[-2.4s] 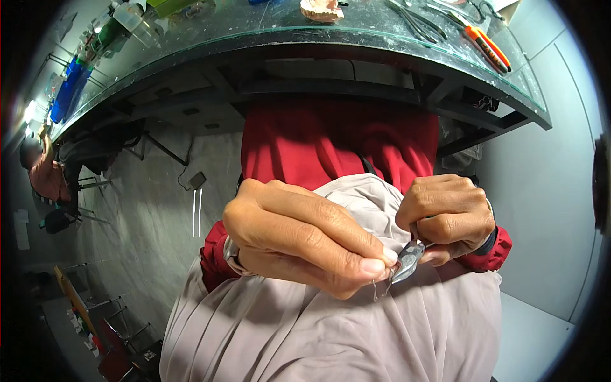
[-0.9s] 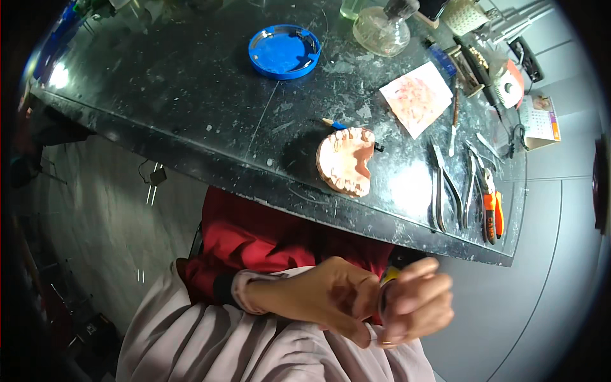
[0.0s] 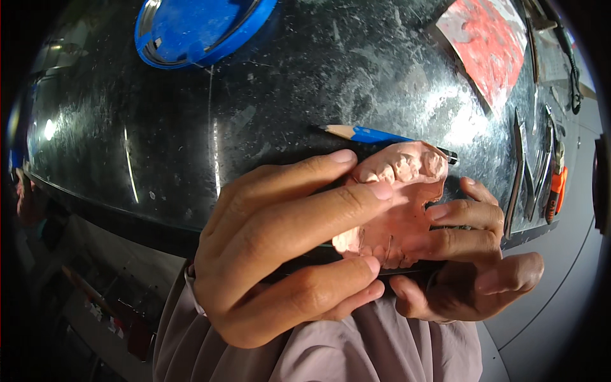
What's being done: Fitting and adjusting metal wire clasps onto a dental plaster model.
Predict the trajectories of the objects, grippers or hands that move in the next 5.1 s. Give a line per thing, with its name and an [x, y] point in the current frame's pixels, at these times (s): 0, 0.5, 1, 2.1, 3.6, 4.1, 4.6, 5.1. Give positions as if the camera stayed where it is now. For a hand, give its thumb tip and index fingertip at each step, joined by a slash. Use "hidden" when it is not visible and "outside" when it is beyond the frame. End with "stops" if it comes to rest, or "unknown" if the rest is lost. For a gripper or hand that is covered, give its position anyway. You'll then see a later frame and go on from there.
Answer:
pink plaster dental model: [393, 202] [384, 200] [381, 198] [424, 243] stops
bent metal wire clasp: [390, 252] [370, 247] [367, 244] hidden [411, 348] [408, 350] [407, 350] [404, 346]
steel pliers with curved handles: [520, 167] [520, 167] [520, 167] [520, 167] [434, 326] [432, 326] [429, 325] [427, 319]
left hand: [373, 283]/[366, 254] [373, 250]/[346, 247] [363, 257]/[334, 251] [368, 361]/[386, 350] [393, 368]/[397, 372] [396, 370]/[398, 373] [392, 369]/[397, 373] [390, 360]/[396, 366]
right hand: [374, 282]/[477, 266] [372, 258]/[384, 236] [382, 255]/[381, 226] [434, 368]/[477, 377] [422, 333]/[439, 308] [418, 337]/[440, 307] [418, 334]/[439, 305] [420, 325]/[444, 301]

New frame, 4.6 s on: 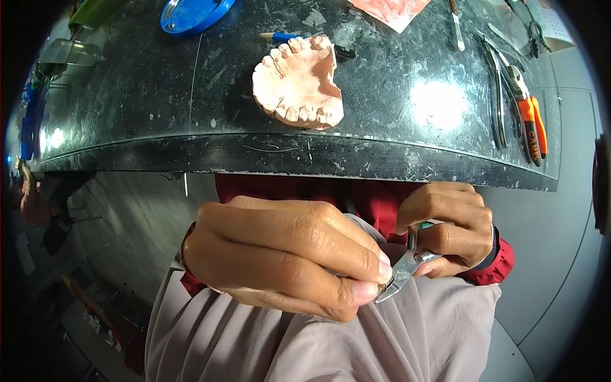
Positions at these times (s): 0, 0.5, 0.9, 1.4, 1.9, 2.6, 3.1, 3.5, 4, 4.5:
bent metal wire clasp: [382, 289] [378, 287] [380, 261] [404, 317] [369, 356] [345, 136] [325, 124] [323, 130] [318, 132] [325, 137]
steel pliers with curved handles: [409, 262] [407, 259] [436, 230] [461, 102] stops
left hand: [360, 310]/[357, 295] [357, 298]/[356, 286] [355, 267]/[349, 264] [378, 318]/[384, 305] [347, 352]/[363, 328] [284, 145]/[281, 100] [306, 152]/[282, 113] [306, 159]/[280, 122] [314, 161]/[275, 122] [342, 178]/[283, 127]
right hand: [398, 278]/[420, 245] [402, 271]/[427, 242] [433, 246]/[454, 213] [415, 276]/[422, 289] [382, 352]/[372, 355] [359, 144]/[366, 131] [348, 141]/[378, 113] [342, 152]/[365, 116] [330, 155]/[352, 113] [333, 160]/[356, 96]

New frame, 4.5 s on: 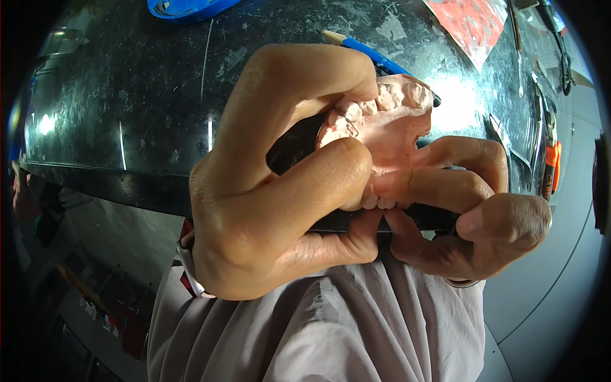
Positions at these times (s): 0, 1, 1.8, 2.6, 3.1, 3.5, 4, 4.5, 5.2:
pink plaster dental model: [378, 139] [375, 141] [446, 208] [411, 189] [384, 309] [384, 322] [397, 276] [397, 281] [397, 293]
bent metal wire clasp: [382, 200] [382, 199] [393, 255] [366, 192] [361, 256] [366, 266] [356, 198] [353, 202] [358, 216]
left hand: [388, 236]/[331, 182] [390, 226]/[332, 171] [377, 313]/outside [336, 197]/[367, 43] [321, 240]/[404, 111] [338, 233]/[415, 182] [337, 175]/[390, 92] [314, 173]/[378, 96] [320, 206]/[390, 84]
right hand: [376, 208]/[456, 205] [382, 204]/[443, 183] [342, 268]/[542, 324] [309, 223]/[566, 229] unknown

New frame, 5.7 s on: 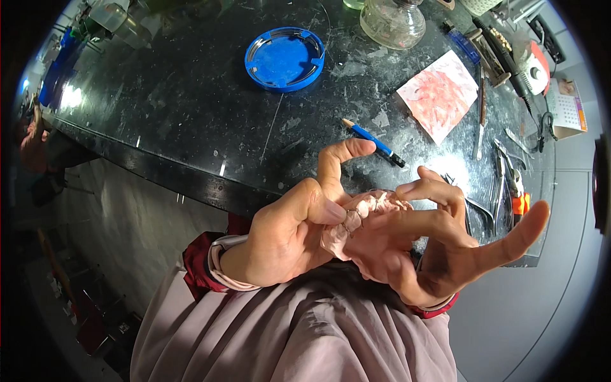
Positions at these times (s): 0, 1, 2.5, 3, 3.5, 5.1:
pink plaster dental model: [368, 233] [377, 142] [381, 153] [381, 153] [381, 153] [361, 149]
bent metal wire clasp: [351, 219] [407, 208] [425, 268] [420, 266] [424, 267] hidden
slim steel wire-bending pliers: [499, 186] [499, 186] [462, 272] [458, 266] [459, 267] [479, 168]
left hand: [340, 209]/[375, 157] [363, 206]/[379, 118] [424, 285]/[424, 271] [419, 280]/[420, 268] [422, 276]/[424, 271] [338, 204]/[342, 89]
right hand: [373, 258]/[462, 181] [415, 216]/[529, 151] [442, 281]/[453, 263] [438, 277]/[453, 263] [437, 268]/[456, 263] [401, 296]/[439, 283]

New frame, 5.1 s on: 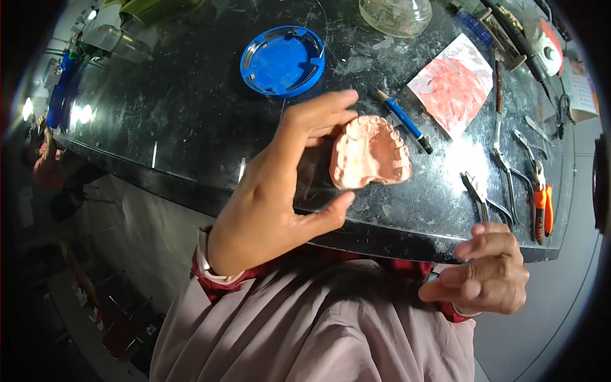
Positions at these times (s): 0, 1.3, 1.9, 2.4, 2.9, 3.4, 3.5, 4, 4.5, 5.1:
pink plaster dental model: [369, 153] [372, 196] [378, 195] [380, 192] [382, 194] [383, 194] [381, 195] [384, 196] [396, 225] [420, 222]
bent metal wire clasp: hidden [378, 221] [380, 224] [379, 225] [384, 224] [386, 221] [384, 221] [386, 220] [385, 275] [384, 241]
left hand: [350, 210]/[342, 90] [380, 225]/[396, 149] [370, 225]/[393, 163] [360, 225]/[357, 197] [389, 228]/[375, 178] [396, 239]/[382, 177] [399, 238]/[382, 175] [381, 224]/[383, 177] [387, 329]/[358, 95] [357, 244]/[435, 170]
right hand: [415, 303]/[452, 297] [392, 244]/[467, 156] [400, 232]/[401, 205] [395, 226]/[389, 212] [398, 228]/[398, 201] [393, 233]/[530, 164] [394, 231]/[528, 168] [401, 229]/[511, 165] [386, 254]/[505, 256] [374, 225]/[558, 328]

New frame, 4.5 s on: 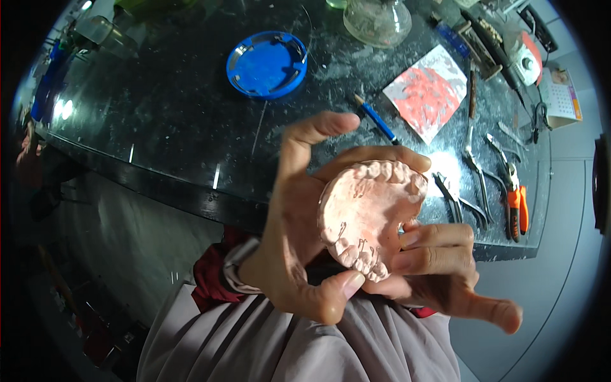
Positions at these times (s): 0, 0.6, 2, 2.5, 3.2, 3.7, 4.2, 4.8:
pink plaster dental model: [370, 216] [392, 216] [392, 208] [392, 208] [389, 211] [387, 203] [386, 198] [359, 187]
bent metal wire clasp: [363, 258] [360, 233] [363, 206] [367, 209] [368, 224] [353, 208] [355, 215] [366, 213]
left hand: [368, 312]/[337, 100] [335, 232]/[407, 172] [337, 190]/[413, 181] [340, 193]/[410, 177] [348, 219]/[414, 186] [331, 195]/[401, 181] [331, 211]/[391, 152] [363, 231]/[359, 151]
right hand: [361, 248]/[474, 240] [350, 219]/[541, 305] [324, 217]/[501, 239] [330, 210]/[527, 278] [347, 208]/[523, 290] [305, 216]/[536, 272] [331, 233]/[531, 274] [382, 230]/[495, 170]

